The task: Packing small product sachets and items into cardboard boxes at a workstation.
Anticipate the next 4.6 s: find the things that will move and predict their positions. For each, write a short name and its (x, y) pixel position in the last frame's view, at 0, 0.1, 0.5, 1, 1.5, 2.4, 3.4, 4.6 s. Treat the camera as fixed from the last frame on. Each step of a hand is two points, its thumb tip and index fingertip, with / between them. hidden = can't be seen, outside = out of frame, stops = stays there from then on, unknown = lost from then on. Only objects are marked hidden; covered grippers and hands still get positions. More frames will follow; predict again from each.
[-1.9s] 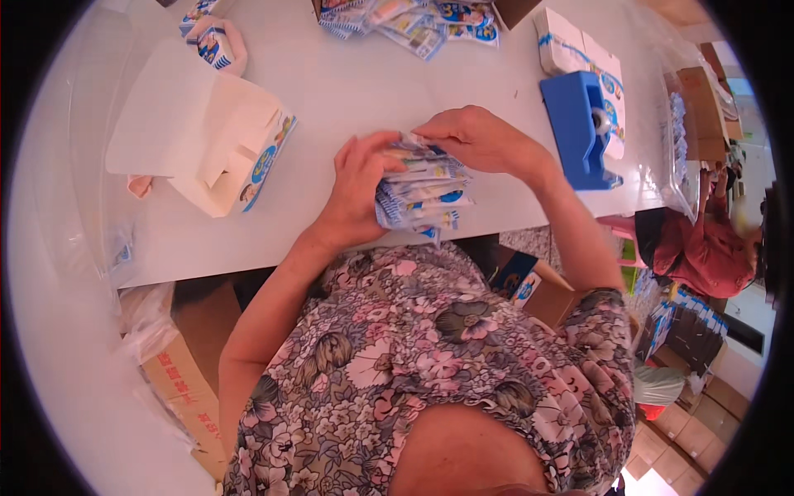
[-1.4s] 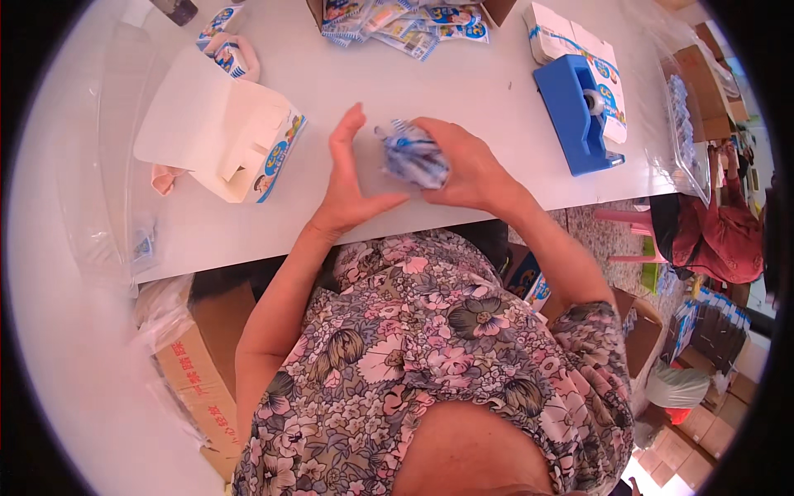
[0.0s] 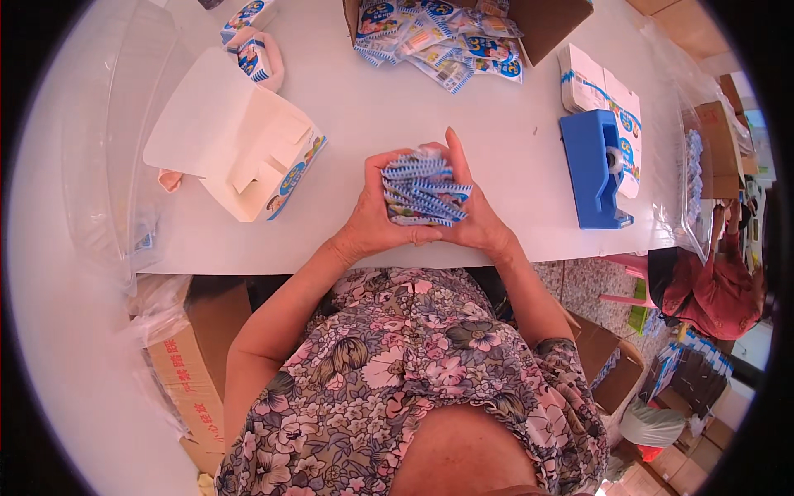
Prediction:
white and blue display box: (254, 155) (254, 155) (254, 155) (265, 143) (268, 140) (244, 162) stops
stack of blue and white sachets: (424, 190) (425, 196) (432, 179) (338, 139) (262, 158) (251, 158) stops
stack of blue and white sachets: hidden hidden hidden hidden hidden hidden (426, 168) (422, 212)
left hand: (438, 238)/(401, 153) (435, 245)/(408, 159) (420, 265)/(363, 176) (306, 200)/(212, 161) (316, 191)/(223, 159) (285, 205)/(201, 192) (409, 199)/(414, 162) (408, 227)/(411, 207)
right hand: (417, 232)/(448, 130) (419, 231)/(438, 134) (421, 226)/(426, 151) (342, 178)/(348, 117) (264, 170)/(260, 115) (384, 37)/(390, 11) (453, 187)/(462, 173) (458, 177)/(441, 159)

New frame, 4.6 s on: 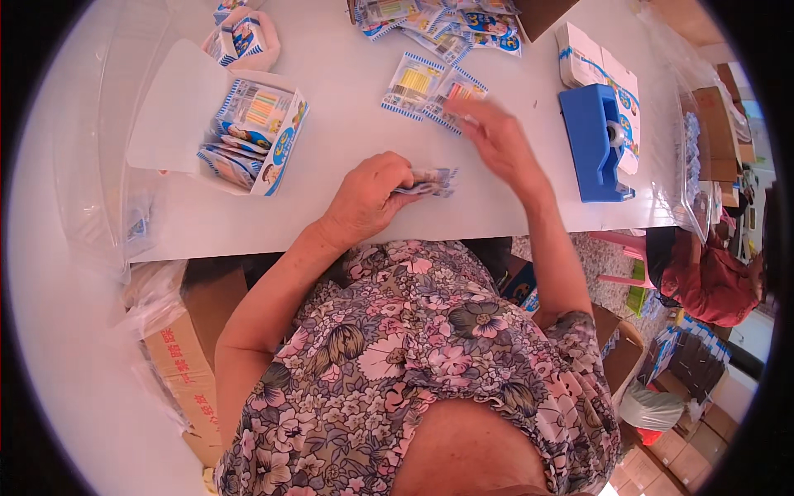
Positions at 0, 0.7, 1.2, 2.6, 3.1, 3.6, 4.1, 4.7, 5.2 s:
stack of blue and white sachets: (426, 184) (416, 176) (414, 155) (409, 149) (410, 153) (419, 174) stops
left hand: (412, 199)/(414, 179) (400, 192)/(408, 163) (401, 175)/(404, 147) (405, 175)/(406, 137) (400, 174)/(402, 137) (406, 196)/(415, 156) (407, 194)/(410, 156) (406, 193)/(401, 152) (405, 192)/(406, 146)
right hand: (460, 150)/(443, 132) (443, 82)/(412, 73) (397, 28)/(398, 15) (390, 40)/(408, 34) (435, 36)/(418, 21) (437, 102)/(428, 78) (420, 30)/(416, 20) (463, 99)/(445, 82) (462, 78)/(452, 69)

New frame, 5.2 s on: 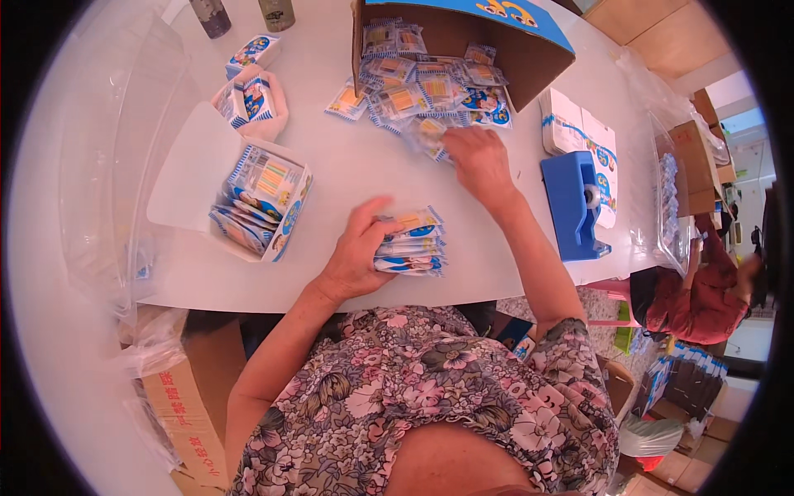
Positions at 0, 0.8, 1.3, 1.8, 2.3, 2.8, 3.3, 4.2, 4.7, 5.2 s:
white and blue display box: (251, 196) (251, 196) (251, 196) (251, 196) (251, 196) (251, 196) (251, 196) (234, 188) (242, 193) (242, 192)
stack of blue and white sachets: (411, 242) (410, 238) (409, 236) (410, 242) (411, 232) (389, 235) (424, 213) (245, 188) (253, 190) (261, 200)
left hand: (400, 261)/(403, 221) (403, 264)/(403, 223) (401, 262)/(400, 220) (405, 265)/(400, 222) (402, 264)/(398, 225) (405, 264)/(381, 194) (412, 296)/(377, 225) (288, 252)/(260, 207) (281, 253)/(256, 197) (292, 245)/(264, 180)
right hand: (454, 152)/(446, 143) (418, 170)/(415, 155) (407, 178)/(402, 172) (417, 176)/(405, 177) (437, 141)/(421, 131) (406, 258)/(388, 207) (398, 238)/(406, 181) (266, 183)/(277, 164) (282, 168)/(288, 156) (300, 171)/(275, 158)

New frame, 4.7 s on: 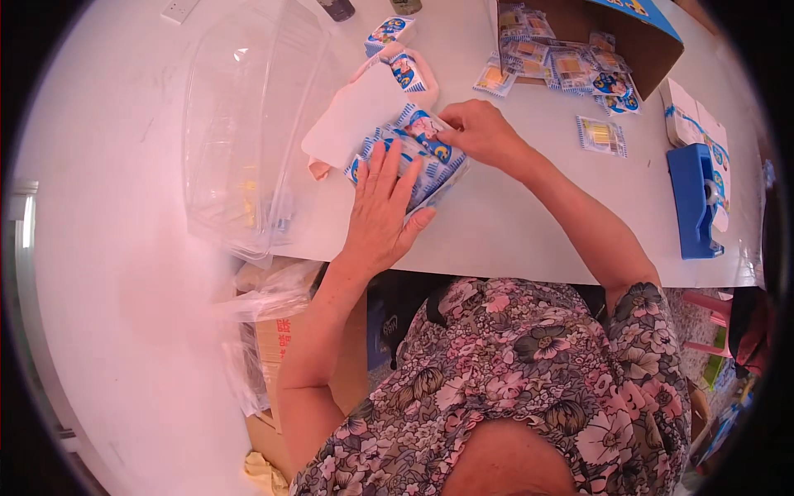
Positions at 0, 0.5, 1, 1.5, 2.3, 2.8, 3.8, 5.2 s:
white and blue display box: (397, 155) (395, 155) (393, 153) (393, 156) (409, 167) (417, 179) (413, 181) (410, 174)
stack of blue and white sachets: (412, 151) (414, 164) (411, 164) (399, 162) (444, 182) hidden hidden hidden
left hand: (436, 212)/(414, 157) (446, 207)/(419, 144) (455, 203)/(424, 138) (458, 206)/(427, 131) (449, 223)/(440, 166) (406, 229)/(391, 192) (429, 272)/(418, 237) (415, 227)/(408, 204)
right hand: (437, 136)/(440, 126) (452, 141)/(427, 127) (429, 152)/(415, 119) (431, 156)/(420, 126) (380, 143)/(383, 159) (389, 149)/(377, 164) (409, 185)/(383, 171) (463, 191)/(443, 171)

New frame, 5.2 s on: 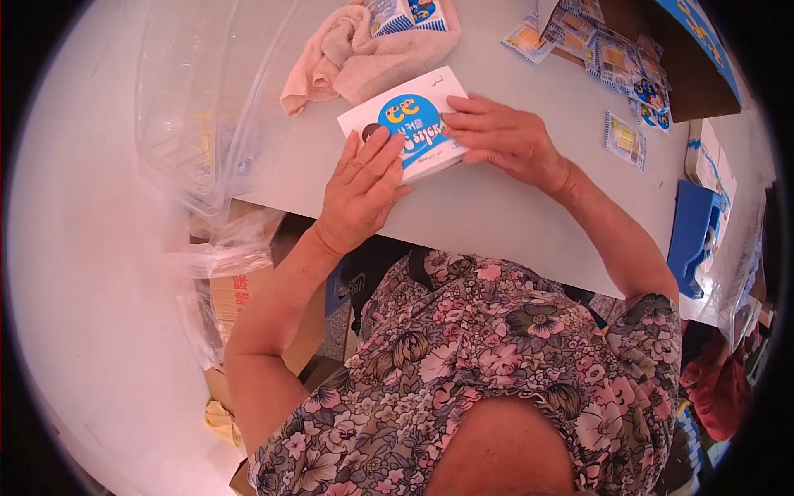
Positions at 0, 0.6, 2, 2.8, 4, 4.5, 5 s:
white and blue display box: (409, 126) (411, 114) (683, 226) (681, 226) (602, 364) (584, 343) (617, 360)
left hand: (402, 187)/(400, 162) (406, 170)/(402, 137) (652, 234)/(667, 204) (643, 228)/(672, 205) (602, 280)/(624, 274) (593, 270)/(612, 267) (590, 283)/(608, 278)
right hand: (470, 160)/(452, 133) (468, 152)/(461, 140) (679, 298)/(672, 296) (651, 234)/(640, 251) (579, 358)/(606, 374) (567, 338)/(586, 357) (664, 334)/(670, 334)

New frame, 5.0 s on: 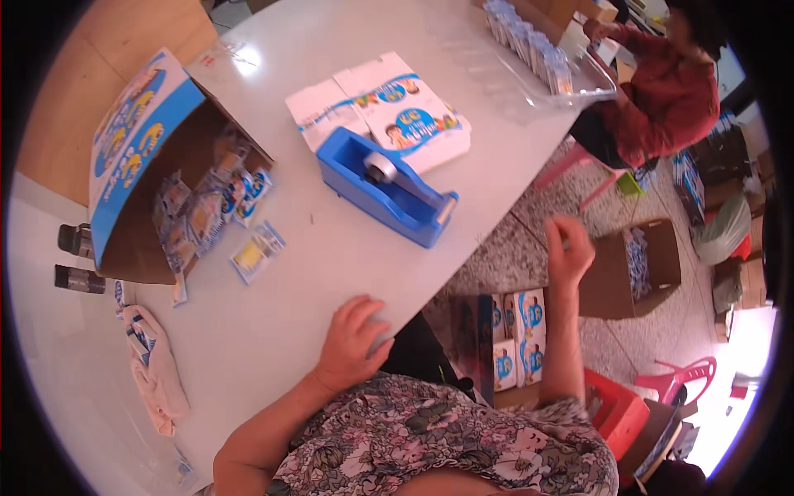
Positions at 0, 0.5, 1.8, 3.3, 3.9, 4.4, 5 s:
white and blue folding box: (385, 109) (381, 112) (166, 393) (204, 382) (219, 374) (223, 388) (199, 396)
left hand: (386, 342)/(384, 325) (394, 346)/(391, 329) (221, 412)/(166, 402) (199, 401)/(182, 397) (205, 386)/(176, 377) (184, 399)/(176, 388) (250, 424)/(186, 443)
right hand: (540, 228)/(544, 218) (395, 109)/(375, 74) (186, 426)/(156, 425) (197, 360)/(172, 357) (209, 365)/(191, 345) (218, 388)/(192, 370) (232, 379)/(228, 387)

